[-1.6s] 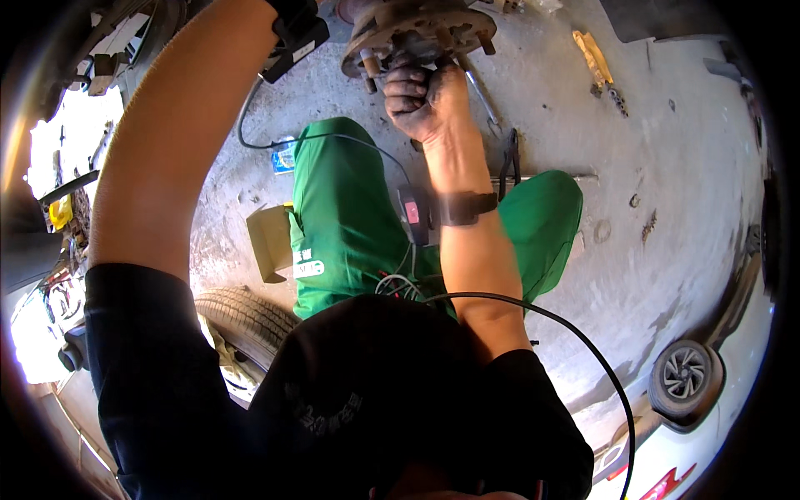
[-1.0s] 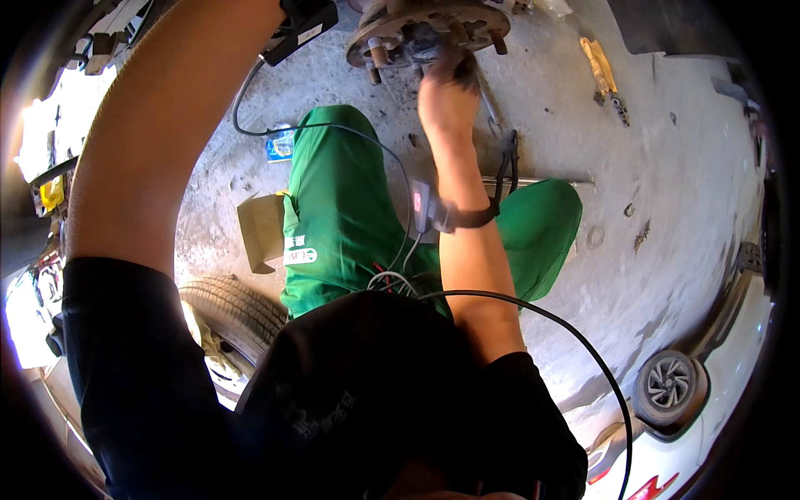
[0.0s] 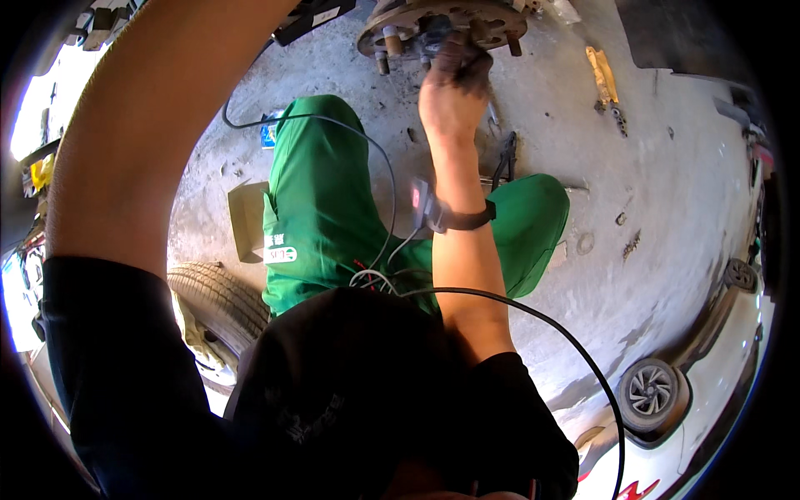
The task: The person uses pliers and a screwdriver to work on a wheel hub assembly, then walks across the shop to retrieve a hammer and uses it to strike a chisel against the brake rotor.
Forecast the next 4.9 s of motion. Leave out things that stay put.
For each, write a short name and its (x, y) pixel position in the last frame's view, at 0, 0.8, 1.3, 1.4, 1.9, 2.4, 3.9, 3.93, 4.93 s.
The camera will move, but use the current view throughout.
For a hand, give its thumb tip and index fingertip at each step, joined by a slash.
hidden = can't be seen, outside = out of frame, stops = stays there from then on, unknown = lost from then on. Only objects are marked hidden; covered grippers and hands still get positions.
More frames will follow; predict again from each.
rusty wheel hub with brake rotor: (441, 15) (441, 15) outside outside outside outside outside stops
small greasy hub nut: (440, 45) (436, 50) (472, 17) (477, 19) (409, 98) hidden hidden hidden hidden
left hand: outside outside outside outside (349, 57)/(326, 31) (396, 70)/(368, 27) (449, 190)/(443, 163) (453, 192)/(447, 165) (473, 129)/(473, 119)
right hand: (453, 41)/(464, 37) (435, 39)/(439, 43) (470, 3)/outside (470, 1)/outside (427, 74)/(423, 83) (415, 34)/(443, 15) (509, 129)/(506, 123) (505, 131)/(503, 126) (476, 144)/(482, 125)

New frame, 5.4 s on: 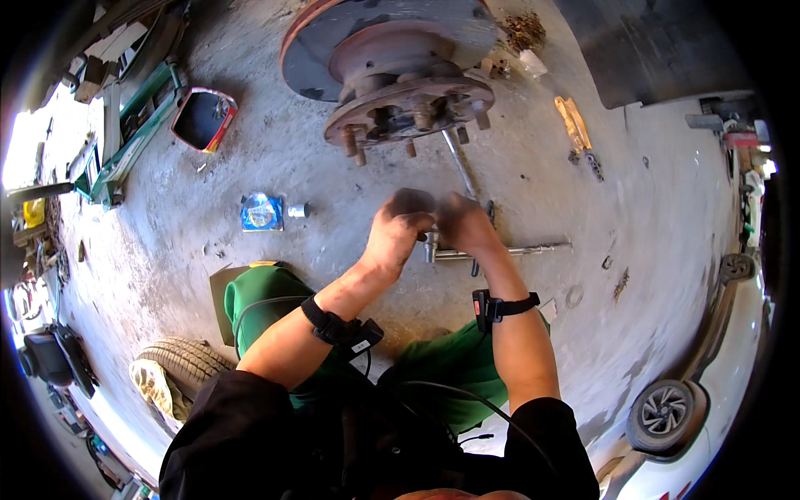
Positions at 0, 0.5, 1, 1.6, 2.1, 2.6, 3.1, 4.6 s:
left hand: (425, 220)/(430, 206) (410, 216)/(419, 202) (410, 216)/(420, 201) (411, 217)/(418, 199) (417, 208)/(421, 194) (422, 207)/(424, 201) (411, 202)/(413, 189) (403, 213)/(411, 199)
right hand: (434, 208)/(443, 205) (427, 207)/(434, 203) (431, 202)/(437, 200) (439, 189)/(442, 183) (433, 199)/(436, 194) (434, 203)/(439, 202) (433, 206)/(439, 203) (432, 211)/(439, 207)

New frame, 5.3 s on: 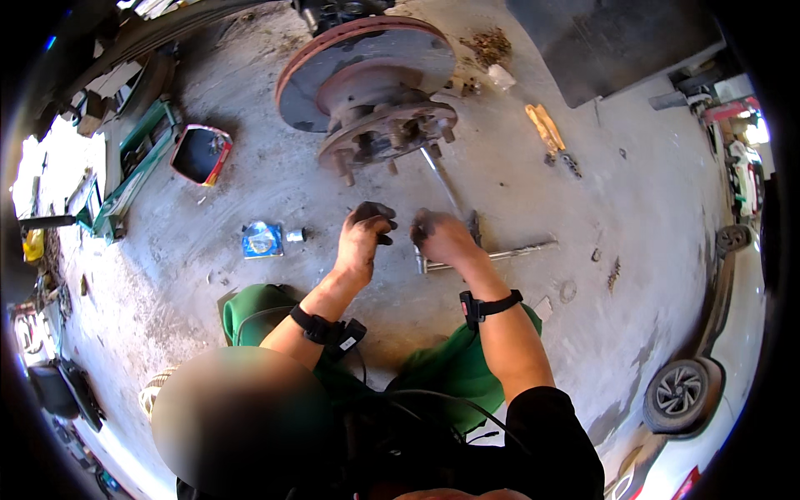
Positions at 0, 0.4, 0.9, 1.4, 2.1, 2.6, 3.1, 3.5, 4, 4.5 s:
left hand: (383, 224)/(389, 212) (388, 224)/(392, 215) (395, 225)/(396, 217) (343, 274)/(351, 259) (126, 419)/(128, 404) unknown
right hand: (416, 227)/(422, 222) (416, 227)/(421, 223) (418, 230)/(421, 224) (372, 325)/(374, 326) (628, 437)/(620, 431) unknown

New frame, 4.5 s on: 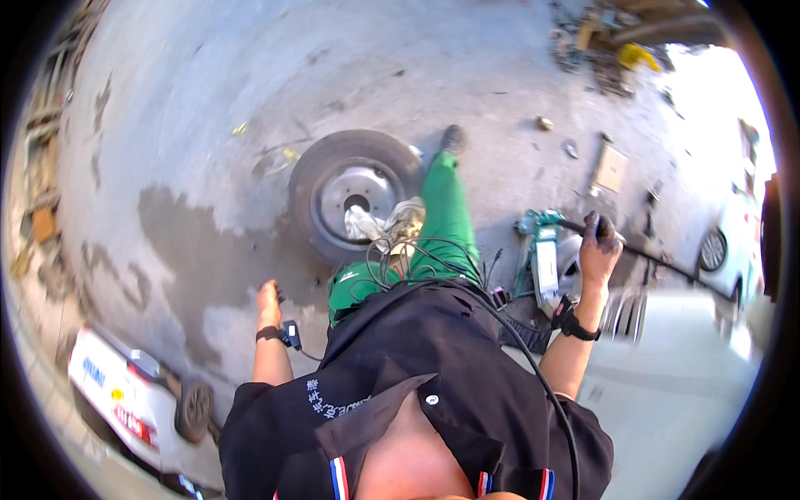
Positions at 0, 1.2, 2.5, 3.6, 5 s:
small greasy hub nut: (601, 229) (706, 185) hidden hidden (699, 182)
left hand: (270, 283)/(273, 284) outside (656, 42)/(651, 42) (703, 103)/(702, 103) (682, 145)/(681, 139)
right hand: (593, 215)/(589, 221) (704, 170)/(698, 177) (706, 231)/(703, 232) (706, 247)/(704, 249) (697, 183)/(697, 181)

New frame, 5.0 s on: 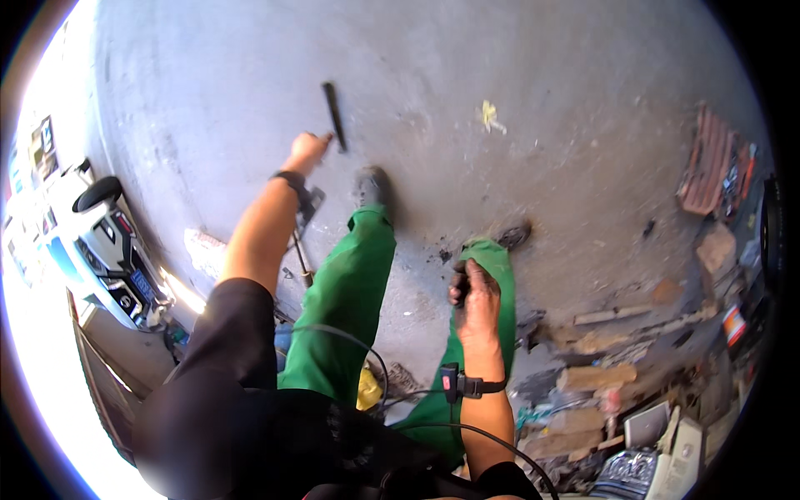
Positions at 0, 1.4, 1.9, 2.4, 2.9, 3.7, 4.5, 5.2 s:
dark steel chisel: (334, 116) (103, 157) hidden hidden hidden hidden hidden hidden
left hand: (331, 132)/(317, 151) (106, 42)/(137, 116) unknown
right hand: (473, 263)/(462, 270) (573, 489)/(576, 489) (603, 495)/(601, 495) (655, 467)/(652, 465) unknown

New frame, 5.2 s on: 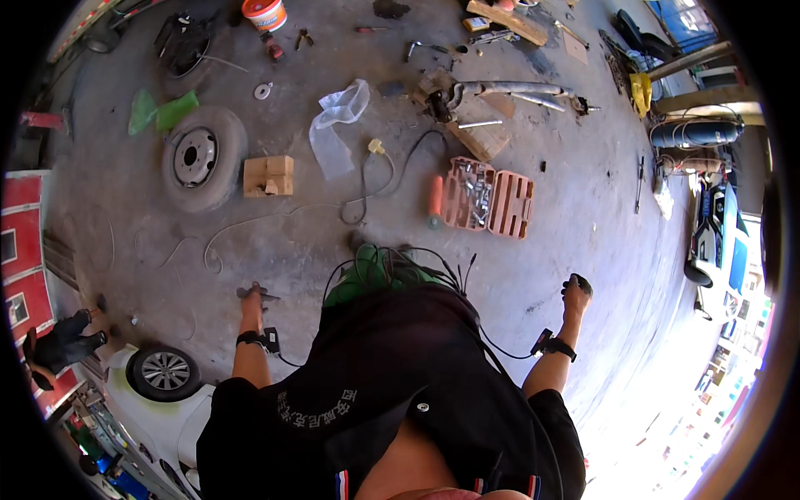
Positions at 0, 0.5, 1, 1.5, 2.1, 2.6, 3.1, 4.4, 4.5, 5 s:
dark steel chisel: (258, 295) (286, 365) (298, 369) (262, 317) (259, 308) (265, 309) (267, 312) (274, 316) stops
left hand: (254, 282)/(263, 290) (282, 352)/(292, 360) (291, 355)/(301, 363) (257, 303)/(268, 312) (260, 297)/(269, 308) (264, 299)/(271, 310) (266, 303)/(276, 313) (271, 306)/(279, 318) stops
right hand: (574, 274)/(571, 273) (561, 271)/(557, 271) (561, 248)/(556, 252) (555, 238)/(551, 242) (551, 261)/(546, 269) (552, 254)/(550, 260) (555, 247)/(553, 252) (542, 231)/(539, 239) (540, 229)/(539, 237) (549, 228)/(549, 235)

